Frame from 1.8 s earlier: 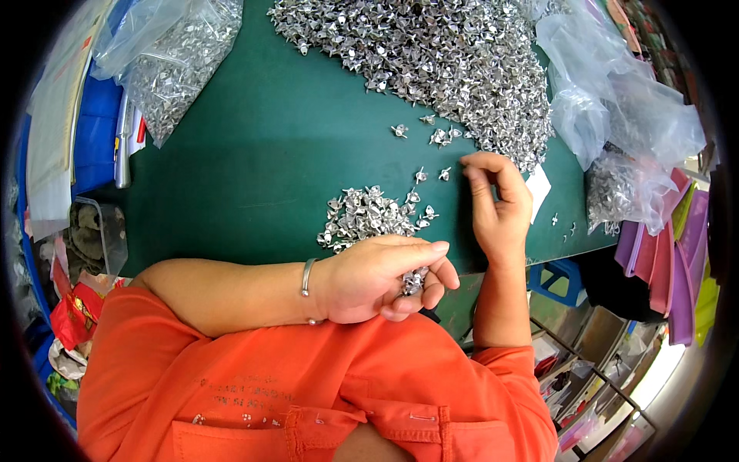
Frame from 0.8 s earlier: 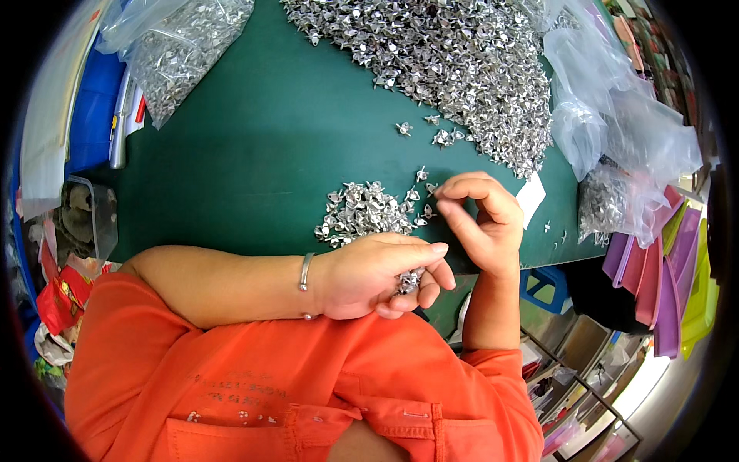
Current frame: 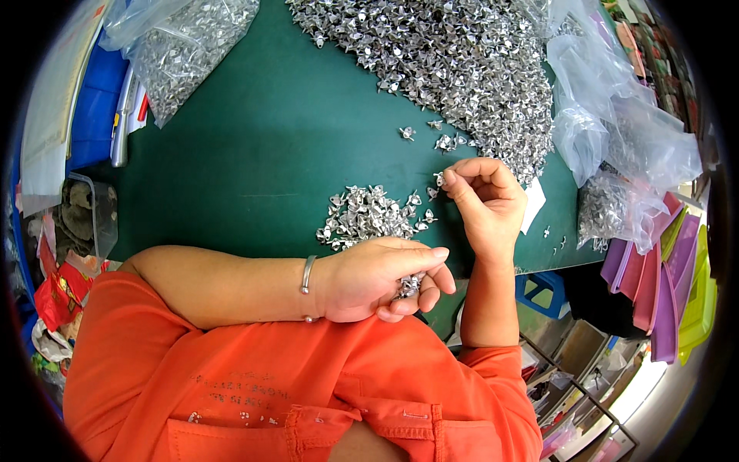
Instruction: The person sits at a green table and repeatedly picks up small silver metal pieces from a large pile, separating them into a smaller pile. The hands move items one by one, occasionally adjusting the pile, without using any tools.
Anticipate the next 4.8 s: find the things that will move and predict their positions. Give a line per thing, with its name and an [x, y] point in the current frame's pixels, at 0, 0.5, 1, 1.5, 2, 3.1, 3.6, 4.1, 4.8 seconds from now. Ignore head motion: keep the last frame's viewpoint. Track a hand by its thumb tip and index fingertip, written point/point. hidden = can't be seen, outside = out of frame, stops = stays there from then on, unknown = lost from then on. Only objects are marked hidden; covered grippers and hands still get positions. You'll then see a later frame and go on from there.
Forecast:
handful of silver metal pieces: [409, 285] [412, 267] [417, 274] [414, 268] hidden hidden hidden hidden hidden
small silver metal piece: [440, 179] [453, 221] hidden hidden hidden hidden hidden hidden hidden
small silver metal piece: [406, 133] [406, 133] [402, 135] [402, 158] hidden hidden hidden hidden hidden
small silver metal piece: hidden hidden hidden hidden hidden [440, 168] [412, 186] hidden hidden
left hand: [439, 248]/[446, 291] [431, 227]/[448, 275] [444, 250]/[448, 278] [444, 250]/[458, 265] unknown
right hand: [446, 175]/[456, 170] [466, 210]/[475, 204] [413, 139]/[415, 134] [409, 174]/[414, 164] [444, 199]/[448, 195] [461, 173]/[469, 164] [430, 186]/[436, 181] [435, 161]/[442, 156] [450, 168]/[454, 163]

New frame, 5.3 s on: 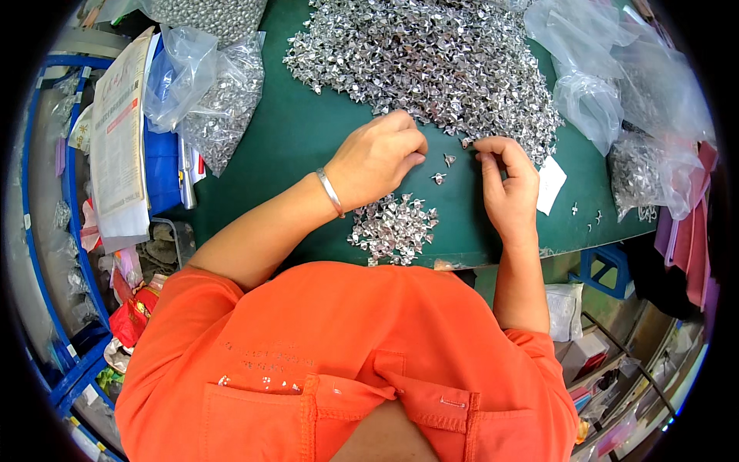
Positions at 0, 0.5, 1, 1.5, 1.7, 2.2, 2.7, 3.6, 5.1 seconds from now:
small silver metal piece: [449, 159] [457, 172] hidden hidden hidden hidden hidden hidden hidden
small silver metal piece: hidden hidden hidden [427, 169] [427, 169] [425, 177] [429, 187] hidden hidden
left hand: [416, 156]/[421, 148] [416, 155]/[423, 146] [414, 184]/[417, 177] [379, 129]/[395, 113] [384, 136]/[398, 129] [405, 155]/[406, 145] [377, 146]/[381, 140] [422, 200]/[420, 179] [405, 198]/[403, 190]
right hand: [482, 154]/[480, 146] [462, 183]/[463, 181] [433, 206]/[421, 194] [465, 159]/[451, 133] [468, 158]/[459, 140] [431, 185]/[431, 176] [442, 164]/[439, 154] [430, 196]/[431, 186] [435, 215]/[427, 208]

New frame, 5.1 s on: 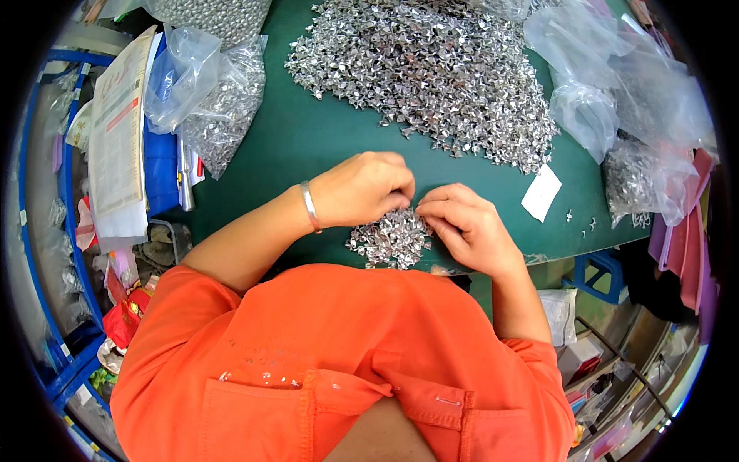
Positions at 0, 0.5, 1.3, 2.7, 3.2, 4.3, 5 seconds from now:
left hand: [402, 204]/[401, 196] [425, 148]/[432, 139] [416, 160]/[421, 155] [416, 170]/[417, 159] [411, 174]/[410, 165] [391, 167]/[385, 165] [390, 167]/[386, 166]
right hand: [432, 222]/[425, 215] [455, 180]/[458, 174] [447, 164]/[450, 155] [446, 189]/[445, 181] [441, 186]/[443, 176] [439, 184]/[443, 175] [450, 178]/[450, 174]

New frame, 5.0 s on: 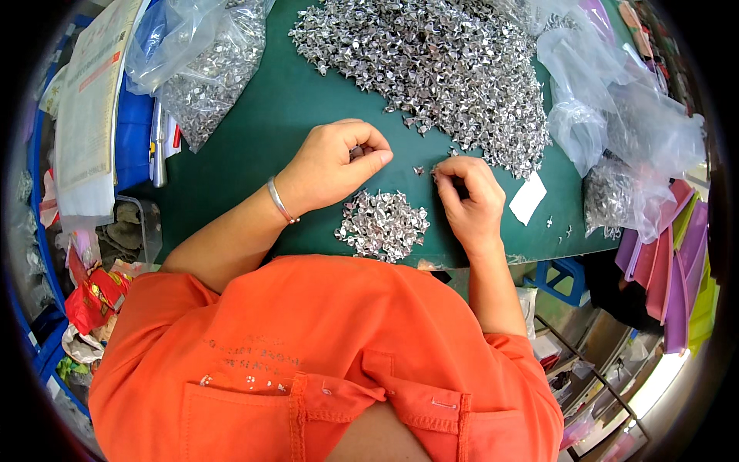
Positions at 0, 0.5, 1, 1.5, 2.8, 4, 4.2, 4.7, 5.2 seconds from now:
small silver metal piece: [434, 172] [420, 195] hidden hidden hidden hidden hidden hidden hidden
small silver metal piece: [453, 151] [453, 151] [439, 167] [424, 201] hidden hidden hidden hidden hidden
right hand: [443, 173]/[446, 169] [441, 204]/[434, 196] [447, 171]/[448, 166] [434, 182]/[436, 176] [436, 163]/[414, 144] [424, 171]/[426, 164] [433, 177]/[431, 175] [422, 183]/[408, 167] [457, 159]/[456, 146]

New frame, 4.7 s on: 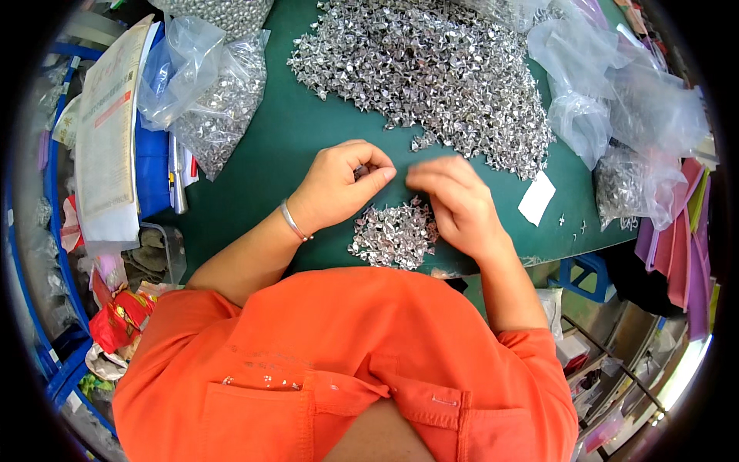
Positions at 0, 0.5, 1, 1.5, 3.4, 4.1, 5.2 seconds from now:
small silver metal piece: hidden [443, 166] [453, 174] [453, 187] [453, 187] hidden hidden
right hand: [429, 194]/[413, 180] [462, 167]/[459, 155] [472, 175]/[473, 167] [483, 190]/[483, 183] [469, 219]/[469, 217] [457, 167]/[462, 162] [440, 190]/[437, 185]

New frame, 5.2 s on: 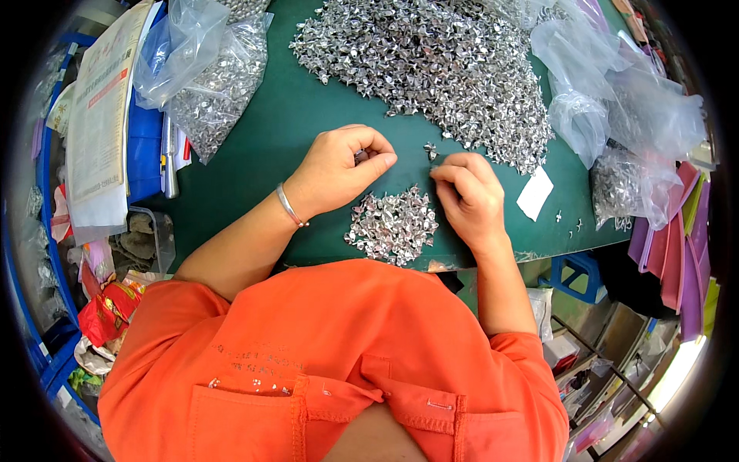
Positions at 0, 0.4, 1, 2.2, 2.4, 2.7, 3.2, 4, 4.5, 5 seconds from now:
handful of silver metal pieces: [360, 156] [360, 156] [362, 158] [361, 157] [361, 156] [363, 158] [350, 157] [349, 153] stops
right hand: [438, 181]/[436, 176] [441, 184]/[447, 177] [461, 162]/[461, 155] [477, 161]/[481, 154] [444, 177]/[450, 170] [426, 171]/[428, 159] [405, 136]/[387, 113] [426, 175]/[424, 166] [453, 175]/[454, 171] [454, 176]/[454, 168]

